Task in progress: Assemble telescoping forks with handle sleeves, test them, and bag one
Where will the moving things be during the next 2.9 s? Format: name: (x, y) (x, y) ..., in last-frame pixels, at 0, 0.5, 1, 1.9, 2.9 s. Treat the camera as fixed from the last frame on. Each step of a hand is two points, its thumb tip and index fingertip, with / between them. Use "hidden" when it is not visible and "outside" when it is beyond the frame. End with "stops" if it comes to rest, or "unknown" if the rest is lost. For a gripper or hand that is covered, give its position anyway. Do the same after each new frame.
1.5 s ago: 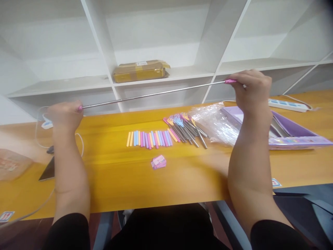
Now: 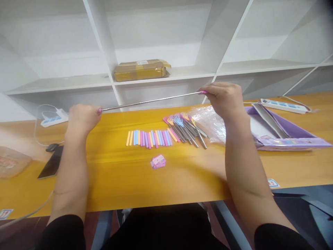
telescoping fork with pink handle: (151, 101) (146, 115) (141, 130) (140, 124) (154, 101)
left hand: (97, 111)/(96, 115) (117, 121)/(118, 126) (123, 130)/(124, 136) (119, 120)/(118, 129) (91, 110)/(90, 116)
right hand: (203, 90)/(198, 94) (175, 110)/(166, 112) (160, 131)/(154, 133) (155, 124)/(157, 127) (215, 87)/(211, 90)

